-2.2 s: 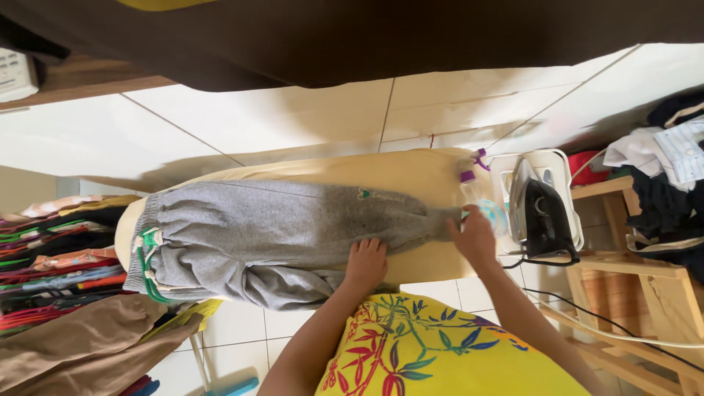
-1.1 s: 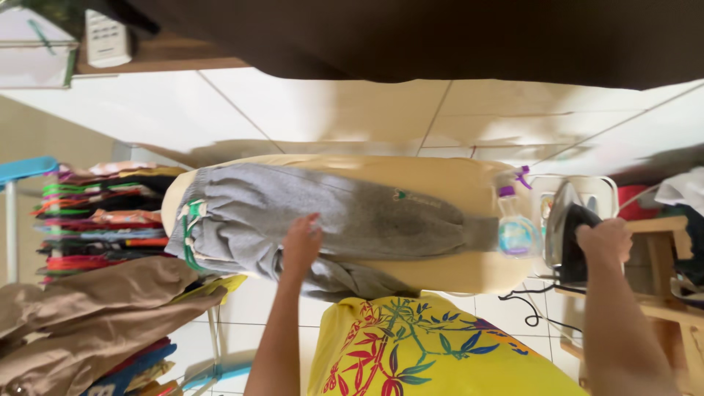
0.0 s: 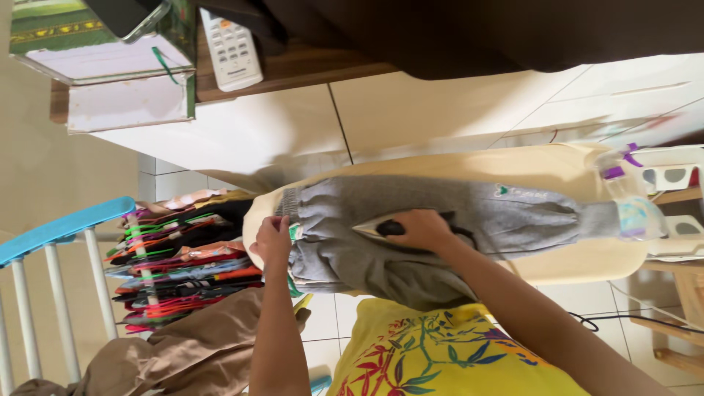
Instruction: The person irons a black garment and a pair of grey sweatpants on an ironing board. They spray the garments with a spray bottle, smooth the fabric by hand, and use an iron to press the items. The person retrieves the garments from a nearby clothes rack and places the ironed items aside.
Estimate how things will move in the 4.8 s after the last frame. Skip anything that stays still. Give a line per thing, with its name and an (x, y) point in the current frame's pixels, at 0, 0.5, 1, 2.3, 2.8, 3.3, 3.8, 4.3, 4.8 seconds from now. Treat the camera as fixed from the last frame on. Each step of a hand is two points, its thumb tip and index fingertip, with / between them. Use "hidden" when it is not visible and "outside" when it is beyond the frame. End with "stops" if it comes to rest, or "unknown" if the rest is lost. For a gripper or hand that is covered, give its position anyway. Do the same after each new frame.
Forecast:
black and silver iron: (403, 230) (453, 230) (362, 215) (340, 189) (424, 188) (340, 195) (424, 215) (363, 206) (477, 190)
grey sweatpants: (412, 215) (404, 222) (415, 208) (406, 209) (399, 218) (411, 209) (397, 206) (404, 201) (395, 211)
left hand: (286, 218)/(280, 222) (279, 214)/(275, 219) (293, 206)/(281, 200) (283, 198)/(274, 198) (280, 198)/(269, 197) (282, 199)/(272, 200) (279, 197)/(269, 196) (277, 195)/(269, 195) (293, 195)/(275, 183)
right hand: (390, 239)/(399, 225) (436, 239)/(456, 232) (349, 226)/(367, 218) (328, 204)/(350, 199) (410, 192)/(435, 194) (329, 210)/(348, 204) (411, 227)/(430, 223) (351, 221)/(369, 215) (460, 193)/(483, 197)

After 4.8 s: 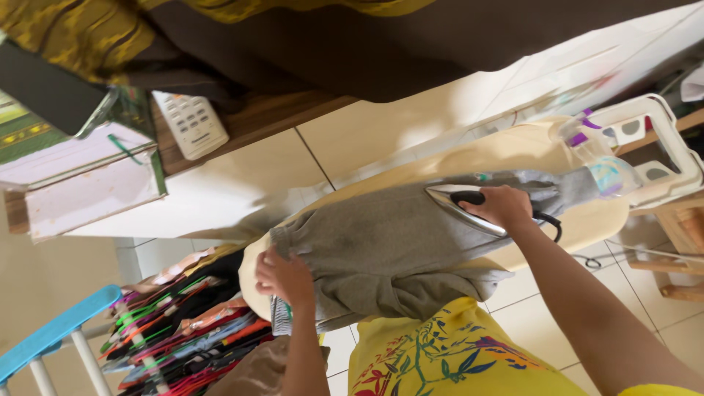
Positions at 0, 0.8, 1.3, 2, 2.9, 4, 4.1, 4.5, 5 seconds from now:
black and silver iron: (479, 206) (521, 187) (515, 184) (501, 185) (508, 196) (471, 206) (476, 203) (510, 199) (421, 231)
grey sweatpants: (401, 242) (401, 225) (396, 219) (388, 225) (386, 232) (391, 231) (392, 231) (398, 229) (395, 222)
left hand: (296, 255)/(275, 248) (393, 249)/(394, 225) (393, 250)/(397, 225) (413, 256)/(426, 234) (414, 253)/(424, 232) (411, 266)/(399, 221) (415, 272)/(399, 221) (401, 251)/(382, 221) (302, 255)/(276, 243)
right hand: (460, 208)/(484, 205) (519, 163)/(536, 178) (513, 161)/(528, 175) (497, 164)/(513, 178) (503, 173)/(518, 186) (464, 194)/(478, 203) (471, 189)/(485, 199) (500, 187)/(517, 191) (408, 250)/(421, 235)

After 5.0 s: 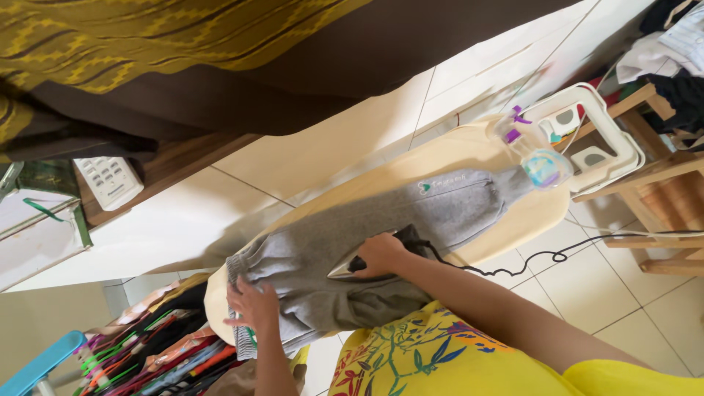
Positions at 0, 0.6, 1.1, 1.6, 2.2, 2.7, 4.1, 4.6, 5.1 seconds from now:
black and silver iron: (372, 257) (390, 247) (375, 250) (438, 238) (394, 235) (367, 226) (321, 228) (324, 229) (377, 223)
grey sweatpants: (357, 244) (360, 249) (352, 242) (365, 252) (361, 259) (364, 255) (360, 253) (364, 255) (371, 254)
left hand: (266, 285)/(240, 275) (264, 280)/(244, 279) (256, 278)/(240, 276) (249, 260)/(237, 264) (241, 258)/(234, 264) (247, 256)/(229, 259) (244, 258)/(236, 259) stops
right hand: (359, 278)/(374, 261) (378, 266)/(394, 250) (366, 269)/(379, 254) (423, 257)/(434, 239) (380, 253)/(399, 238) (354, 245)/(373, 230) (307, 247)/(324, 231) (310, 250)/(328, 234) (364, 242)/(382, 226)

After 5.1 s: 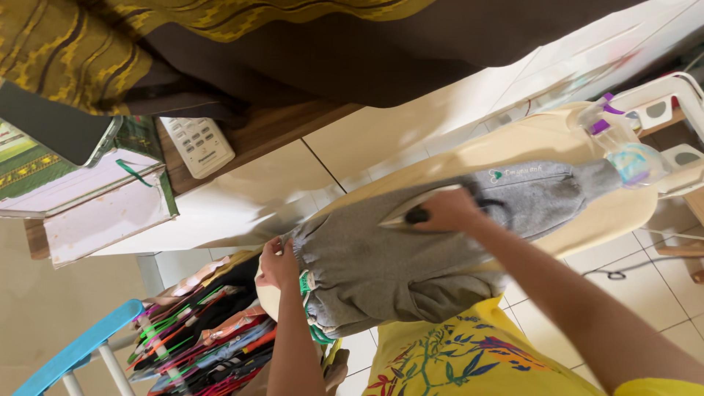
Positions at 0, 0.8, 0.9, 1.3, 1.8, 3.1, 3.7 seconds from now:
black and silver iron: (429, 211) (373, 246) (369, 246) (438, 237) (363, 244) (490, 227) (476, 234)
grey sweatpants: (416, 244) (420, 223) (418, 221) (409, 231) (412, 233) (405, 240) (407, 246)
left hand: (290, 241)/(279, 240) (296, 255)/(284, 255) (295, 256)/(284, 255) (294, 256)/(283, 256) (294, 258)/(282, 257) (290, 261)/(275, 259) (373, 257)/(361, 235)
right hand: (416, 229)/(433, 216) (359, 265)/(377, 250) (354, 264)/(371, 250) (418, 252)/(436, 242) (349, 261)/(366, 247) (471, 245)/(488, 235) (462, 245)/(476, 235)

